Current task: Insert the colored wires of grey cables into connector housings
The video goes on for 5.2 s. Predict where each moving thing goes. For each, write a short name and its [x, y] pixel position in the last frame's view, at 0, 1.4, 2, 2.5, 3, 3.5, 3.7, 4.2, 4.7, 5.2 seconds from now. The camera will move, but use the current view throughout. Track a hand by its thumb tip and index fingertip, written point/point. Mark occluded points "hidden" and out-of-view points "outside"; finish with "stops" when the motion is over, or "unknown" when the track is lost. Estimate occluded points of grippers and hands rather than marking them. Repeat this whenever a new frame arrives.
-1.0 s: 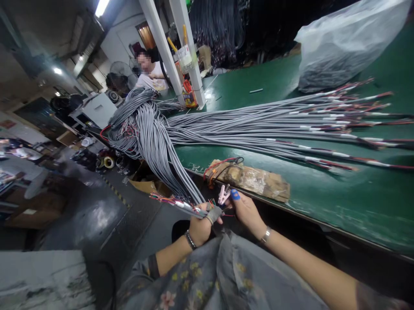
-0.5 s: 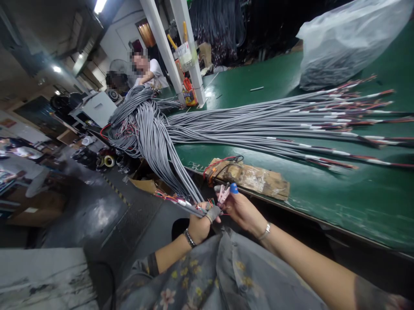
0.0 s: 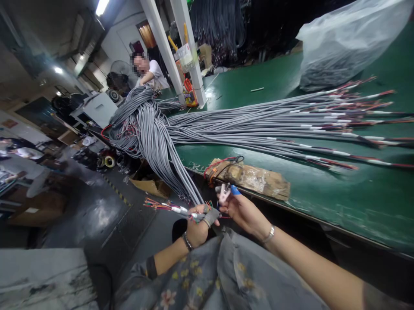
bunch of grey cables: [193, 214] [194, 212] [189, 213] [189, 212] [190, 211] [195, 206] [196, 208] [192, 214] [194, 208] [190, 215]
right hand: [230, 185]/[219, 191] [220, 212]/[219, 212] [212, 212]/[217, 212] [215, 207]/[215, 210] [225, 201]/[223, 207] [229, 185]/[218, 191] [228, 186]/[220, 190] [229, 189]/[221, 193] [228, 186]/[216, 190] [233, 184]/[220, 192]

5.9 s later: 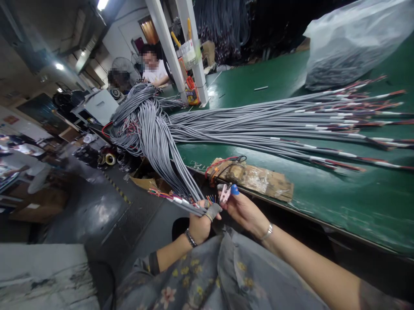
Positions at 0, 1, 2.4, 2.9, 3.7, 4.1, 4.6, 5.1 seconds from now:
bunch of grey cables: [193, 208] [189, 213] [189, 213] [190, 215] [171, 219] [170, 218] [148, 215] [161, 205]
grey cable with colored wires: hidden hidden hidden hidden [201, 226] [201, 227] [200, 198] [200, 198]
left hand: [217, 203]/[218, 214] [212, 206]/[214, 218] [220, 212]/[221, 208] [219, 216]/[219, 209] [192, 222]/[191, 198] [195, 221]/[192, 195] [158, 204]/[166, 199] [180, 197]/[187, 189]
right hand: [229, 186]/[220, 189] [221, 212]/[220, 211] [231, 186]/[219, 190] [235, 194]/[230, 202] [207, 226]/[207, 229] [200, 221]/[193, 218] [204, 214]/[203, 218] [204, 215]/[198, 216]

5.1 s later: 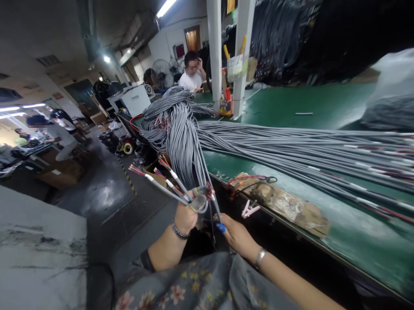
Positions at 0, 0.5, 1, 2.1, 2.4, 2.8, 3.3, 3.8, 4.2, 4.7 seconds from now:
bunch of grey cables: [184, 199] [201, 214] [216, 216] [214, 212] [210, 210] [210, 210] [211, 209] [210, 205] [218, 201] [219, 202]
grey cable with colored wires: [216, 205] [221, 215] [243, 230] [238, 227] [231, 224] [232, 225] [232, 224] [232, 224] [239, 224] [239, 225]
left hand: [206, 196]/[211, 191] [232, 220]/[226, 223] [245, 236]/[233, 238] [246, 237]/[234, 237] [241, 223]/[232, 233] [243, 224]/[233, 235] [243, 224]/[232, 235] [239, 225]/[229, 231] [247, 225]/[236, 229] [245, 228]/[235, 231]
right hand: [218, 222]/[210, 222] [227, 231]/[219, 227] [242, 226]/[243, 230] [236, 224]/[239, 228] [238, 220]/[237, 226] [239, 221]/[240, 228] [239, 221]/[240, 227] [258, 215]/[246, 223] [260, 201]/[244, 207] [258, 201]/[245, 204]

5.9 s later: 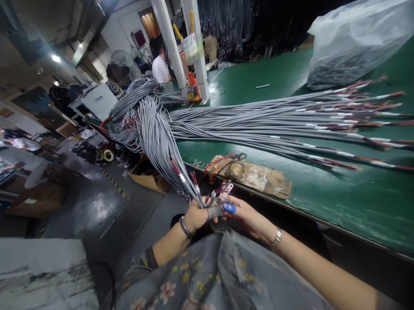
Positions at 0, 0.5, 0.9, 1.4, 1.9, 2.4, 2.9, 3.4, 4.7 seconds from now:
bunch of grey cables: [197, 198] [192, 199] [194, 196] [196, 197] [198, 196] [192, 200] [194, 202] [190, 204] [186, 200]
grey cable with colored wires: [219, 209] [216, 212] [218, 209] [219, 208] [220, 207] [216, 207] [215, 207] [213, 208] [210, 208]
left hand: [228, 209]/[218, 218] [219, 213]/[213, 220] [222, 209]/[215, 218] [224, 207]/[216, 218] [225, 205]/[218, 216] [219, 206]/[214, 217] [221, 210]/[215, 219] [220, 206]/[216, 218] [212, 202]/[209, 215]
right hand: [223, 206]/[214, 205] [234, 184]/[224, 194] [232, 185]/[223, 191] [231, 184]/[223, 191] [230, 184]/[221, 191] [233, 188]/[220, 194] [213, 203]/[214, 207] [211, 201]/[214, 205] [225, 199]/[220, 203]

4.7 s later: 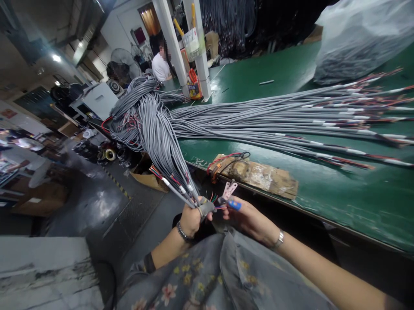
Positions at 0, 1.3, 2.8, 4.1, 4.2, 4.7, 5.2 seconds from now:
bunch of grey cables: [188, 200] [191, 202] [194, 202] [194, 208] [194, 209] [194, 205] [196, 204]
grey cable with colored wires: [213, 208] [219, 210] [221, 207] stops
left hand: [214, 202]/[211, 215] [223, 207]/[217, 222] [224, 202]/[221, 217] [223, 204]/[222, 217] [223, 204]/[222, 217] [224, 202]/[222, 216] [226, 200]/[223, 216]
right hand: [228, 199]/[223, 202] [237, 184]/[227, 191] [235, 183]/[222, 187] [234, 184]/[225, 188] [234, 184]/[225, 188] [233, 184]/[223, 187] [232, 184]/[222, 187]

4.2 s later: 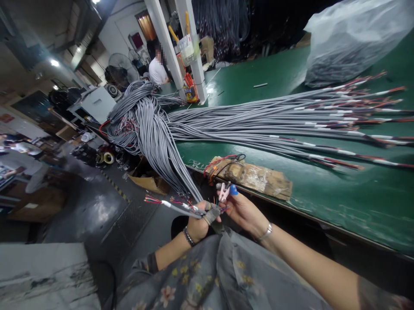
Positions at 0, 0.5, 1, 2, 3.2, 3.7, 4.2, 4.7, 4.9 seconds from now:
right hand: [230, 186]/[222, 190] [229, 186]/[220, 189] [229, 186]/[218, 189] [224, 210]/[216, 206] [232, 185]/[220, 193] [231, 185]/[222, 194] [223, 201]/[217, 202] [216, 205]/[218, 206] [218, 206]/[220, 208]

